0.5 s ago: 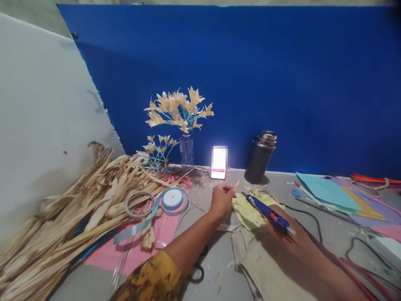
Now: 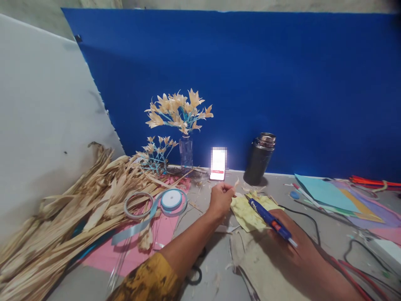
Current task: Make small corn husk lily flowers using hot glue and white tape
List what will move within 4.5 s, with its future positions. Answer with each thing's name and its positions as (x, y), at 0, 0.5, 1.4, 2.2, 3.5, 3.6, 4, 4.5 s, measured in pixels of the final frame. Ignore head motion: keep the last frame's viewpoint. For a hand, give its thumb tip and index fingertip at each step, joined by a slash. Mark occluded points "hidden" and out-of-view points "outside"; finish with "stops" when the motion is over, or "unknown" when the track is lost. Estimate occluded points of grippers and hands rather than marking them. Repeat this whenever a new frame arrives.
blue hot glue gun: (269, 218) (271, 222) (269, 224) (263, 223) stops

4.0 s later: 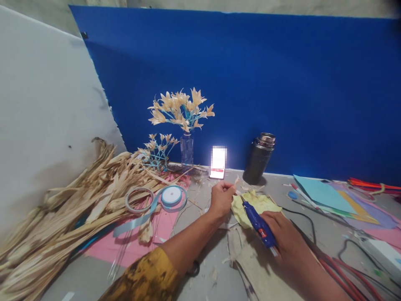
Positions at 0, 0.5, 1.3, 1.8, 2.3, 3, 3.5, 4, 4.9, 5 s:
small corn husk flower: (235, 183) (235, 183) (239, 183) (243, 186) (252, 193) (256, 194) stops
left hand: (238, 186)/(234, 190) (236, 187)/(233, 189) (240, 185)/(236, 189) (247, 190)/(242, 192) (254, 195)/(246, 197) (262, 201)/(255, 202) (257, 195)/(249, 201) (257, 194)/(250, 202) (257, 197)/(253, 203) (259, 198)/(253, 204)
right hand: (263, 233)/(256, 218) (265, 230)/(259, 216) (277, 224)/(266, 218) (248, 196)/(248, 201) (271, 187)/(267, 189) (260, 191)/(259, 192) (261, 192)/(261, 192) (254, 195)/(252, 193) (258, 194)/(256, 198) (257, 195)/(255, 198)

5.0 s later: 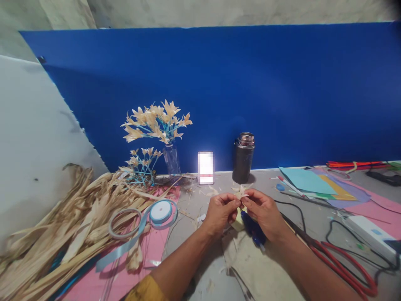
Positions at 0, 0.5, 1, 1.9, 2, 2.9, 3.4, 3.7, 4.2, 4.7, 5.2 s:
small corn husk flower: (241, 195) (240, 198) (241, 197) (238, 198) (238, 200) (223, 217) (220, 216) (216, 216) (197, 199) (193, 200) (190, 197)
left hand: (244, 199)/(241, 206) (240, 202)/(239, 206) (240, 201)/(239, 204) (243, 210)/(236, 210) (241, 213)/(234, 214) (223, 221)/(224, 224) (216, 218)/(216, 222) (213, 218)/(212, 223) (200, 203)/(198, 210) (198, 204)/(196, 207) (195, 202)/(193, 207)
right hand: (241, 197)/(242, 200) (240, 198)/(241, 200) (244, 196)/(244, 197) (242, 197)/(241, 202) (242, 199)/(241, 204) (225, 215)/(229, 225) (229, 211)/(228, 223) (225, 216)/(226, 227) (221, 227)/(222, 239) (221, 197)/(223, 197) unknown

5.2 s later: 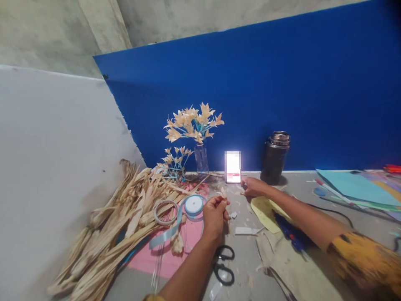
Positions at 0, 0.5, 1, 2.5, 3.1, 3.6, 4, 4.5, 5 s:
blue hot glue gun: (291, 232) (291, 232) hidden (301, 217) (312, 199) (303, 201) (312, 201) (309, 205) (309, 203)
small corn husk flower: (223, 193) (225, 193) (224, 194) (251, 198) (245, 185) (248, 186) (256, 184) (261, 186) (260, 186)
left hand: (229, 198)/(226, 202) (230, 200)/(226, 202) (233, 199)/(227, 204) (251, 203)/(251, 203) (249, 189)/(244, 192) (251, 188)/(245, 190) (260, 189)/(254, 191) stops

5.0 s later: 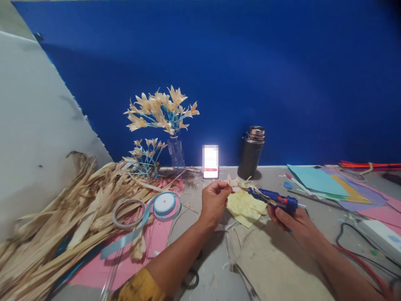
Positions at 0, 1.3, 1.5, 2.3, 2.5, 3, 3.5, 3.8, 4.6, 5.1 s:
blue hot glue gun: (276, 200) (269, 201) (268, 202) (260, 227) stops
small corn husk flower: (232, 183) (230, 183) (230, 183) (241, 190) (241, 193) (246, 194) (250, 198) (250, 201) stops
left hand: (234, 188)/(228, 189) (232, 188)/(228, 190) (233, 187)/(228, 189) (244, 194)/(237, 195) (245, 197)/(239, 197) (250, 202)/(245, 202) (252, 206)/(246, 205) (254, 208)/(250, 207) (260, 209)/(251, 209) (260, 212)/(251, 214)

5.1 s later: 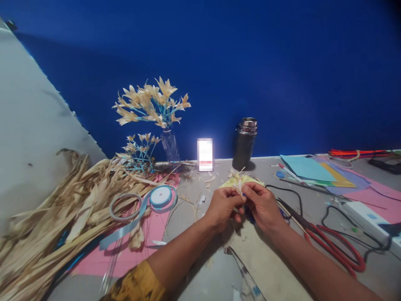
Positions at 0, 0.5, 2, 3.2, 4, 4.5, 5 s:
left hand: (250, 198)/(242, 201) (248, 201)/(241, 202) (236, 195)/(238, 201) (233, 196)/(236, 200) (233, 195)/(237, 199) (235, 196)/(238, 201) (234, 194)/(231, 197)
right hand: (242, 186)/(242, 191) (241, 187)/(242, 190) (247, 185)/(246, 186) (239, 193)/(238, 198) (242, 189)/(239, 190) (242, 188)/(247, 198) (245, 185)/(243, 185)

